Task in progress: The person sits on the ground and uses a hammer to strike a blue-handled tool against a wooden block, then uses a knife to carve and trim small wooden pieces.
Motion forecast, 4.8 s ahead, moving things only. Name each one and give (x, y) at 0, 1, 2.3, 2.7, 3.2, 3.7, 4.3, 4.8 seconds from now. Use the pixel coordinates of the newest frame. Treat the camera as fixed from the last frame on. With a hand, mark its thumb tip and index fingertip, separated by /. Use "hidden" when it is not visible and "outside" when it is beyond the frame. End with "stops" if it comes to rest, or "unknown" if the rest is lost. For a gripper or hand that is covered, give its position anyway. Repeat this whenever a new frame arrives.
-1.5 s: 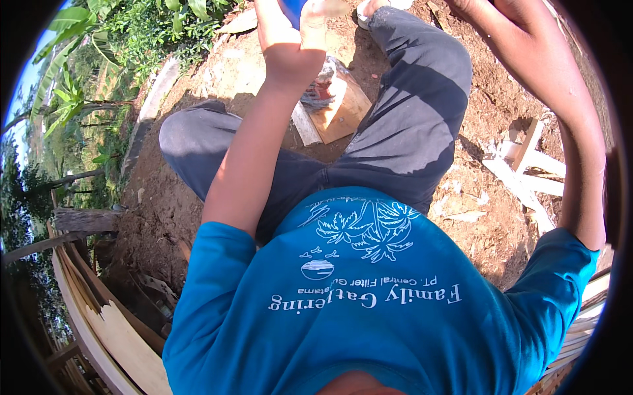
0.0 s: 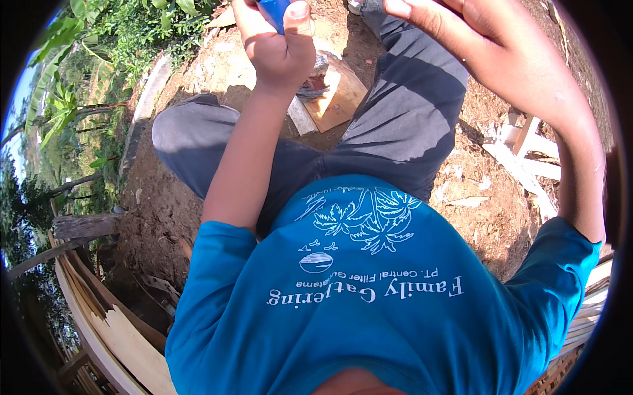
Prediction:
blue-handled chisel: (276, 14) (267, 18) (273, 12) (277, 21) (280, 22) (283, 24) (290, 25) outside
wooden-handled hammer: hidden hidden hidden (264, 2) (269, 6) outside outside outside
left hand: (282, 11)/outside (275, 16)/outside (280, 18)/(270, 1) (292, 18)/outside (298, 16)/(276, 1) (305, 26)/(287, 17) (311, 22)/(293, 10) outside
right hand: outside outside outside (386, 12)/(399, 10) (389, 11)/(402, 6) (386, 1)/outside (384, 16)/(393, 6) outside

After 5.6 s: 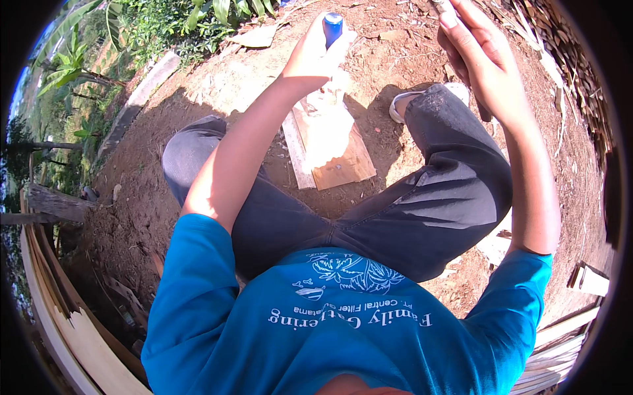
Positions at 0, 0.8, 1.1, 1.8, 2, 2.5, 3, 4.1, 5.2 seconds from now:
blue-handled chisel: (332, 32) (339, 39) (343, 41) (343, 45) (346, 46) (338, 49) (337, 53) hidden (329, 57)
wooden-handled hammer: (445, 10) (498, 119) (490, 120) (431, 34) (407, 46) (412, 44) (458, 123) (391, 62) hidden
left hand: (350, 36)/(340, 31) (354, 44)/(344, 30) (357, 49)/(351, 34) (352, 54)/(350, 35) (356, 53)/(353, 32) (346, 53)/(349, 38) (348, 54)/(348, 32) (347, 64)/(344, 37) (345, 63)/(338, 53)
right hand: (442, 22)/outside (455, 28)/outside (449, 26)/outside (431, 40)/(412, 12) (425, 51)/(413, 31) (405, 40)/(393, 8) (414, 32)/(406, 9) (400, 53)/(398, 51) (342, 75)/(335, 58)

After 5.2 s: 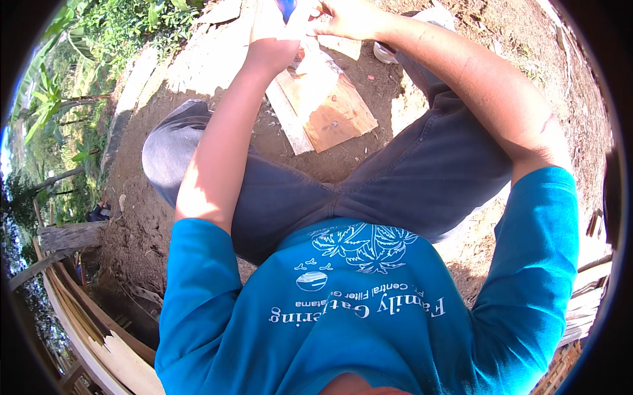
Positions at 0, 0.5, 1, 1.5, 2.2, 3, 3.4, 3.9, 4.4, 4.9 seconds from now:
blue-handled chisel: (287, 10) (263, 37) (258, 53) (265, 45) (263, 62) (290, 89) (211, 46) (230, 17) (256, 13) (260, 16)
small metal workpiece with copper wire: (300, 57) (300, 57) (300, 57) (301, 67) (300, 68) (291, 68) (286, 69) (284, 63) stops
left hand: (307, 11)/(297, 3) (262, 12)/(266, 21) (274, 41)/(275, 47) (285, 41)/(273, 39) (276, 63)/(272, 70) (305, 87)/(298, 89) (195, 16)/(194, 18) outside outside outside
right hand: (309, 26)/(296, 10) (279, 35)/(265, 19) (323, 16)/(315, 9) (302, 36)/(288, 18) (308, 31)/(294, 13) (344, 19)/(341, 6) (289, 45)/(281, 24) (284, 47)/(283, 23) (286, 44)/(286, 28) (285, 44)/(285, 29)

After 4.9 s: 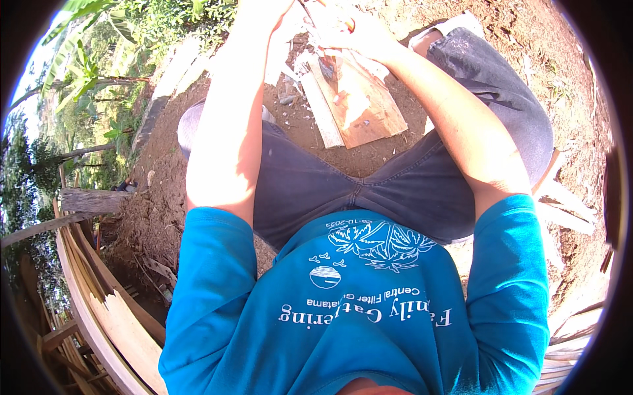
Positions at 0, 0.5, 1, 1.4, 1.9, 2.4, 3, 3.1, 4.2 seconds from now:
blue-handled chisel: (304, 8) (306, 10) (303, 11) (300, 14) (301, 15) (301, 14) (297, 17) (297, 17) outside
small metal workpiece with copper wire: (325, 57) (326, 59) (324, 61) (323, 62) (323, 62) (322, 62) (308, 57) stops
right hand: (326, 39)/(327, 26) (327, 38)/(323, 23) (319, 39)/(316, 26) (317, 37)/(311, 17) (315, 37)/(308, 16) (317, 36)/(317, 11) (339, 10)/(351, 14) (347, 1)/(355, 7) unknown

